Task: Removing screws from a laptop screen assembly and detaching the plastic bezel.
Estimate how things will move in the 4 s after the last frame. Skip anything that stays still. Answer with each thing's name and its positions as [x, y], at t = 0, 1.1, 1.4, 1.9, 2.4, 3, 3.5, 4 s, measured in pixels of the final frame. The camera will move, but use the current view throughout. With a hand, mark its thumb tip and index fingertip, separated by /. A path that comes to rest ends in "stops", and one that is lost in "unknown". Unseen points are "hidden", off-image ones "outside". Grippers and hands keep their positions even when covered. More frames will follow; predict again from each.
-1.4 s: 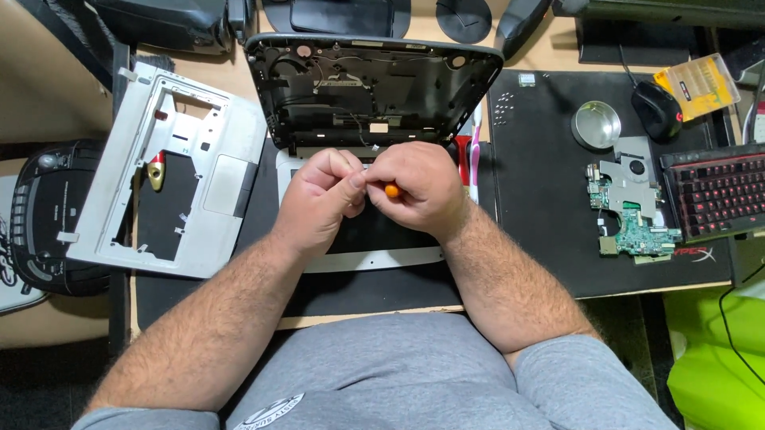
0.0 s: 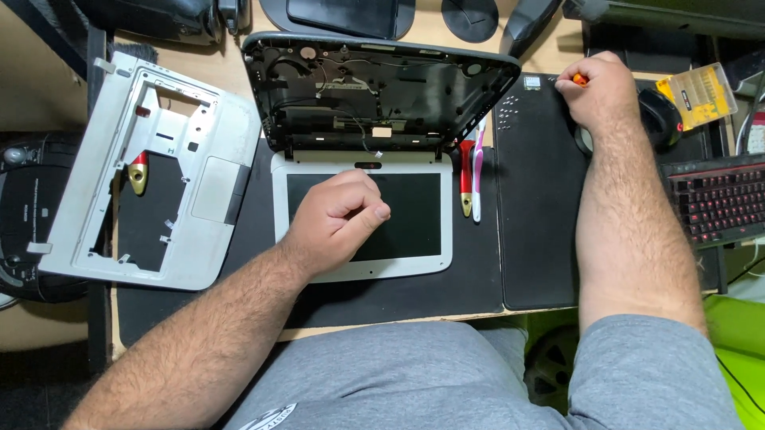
orange-handled screwdriver: [578, 79] [483, 226] [440, 275] [430, 270] hidden hidden hidden hidden
white plastic screen bezel: [362, 216] [362, 216] [362, 216] [366, 216] [372, 219] [372, 216] [373, 220] [372, 272]
left hand: [385, 206]/[374, 224] [386, 278]/[388, 262] [388, 283]/[389, 268] [382, 283]/[387, 262] [383, 286]/[387, 268] [381, 283]/[386, 268] [382, 290]/[388, 274] [368, 358]/[370, 320]
right hand: [563, 82]/[561, 84] [465, 220]/[464, 211] [430, 278]/[428, 259] [423, 282]/[432, 269] [428, 277]/[445, 269] [444, 182]/[446, 178] [433, 174]/[432, 179] [437, 236]/[436, 221]

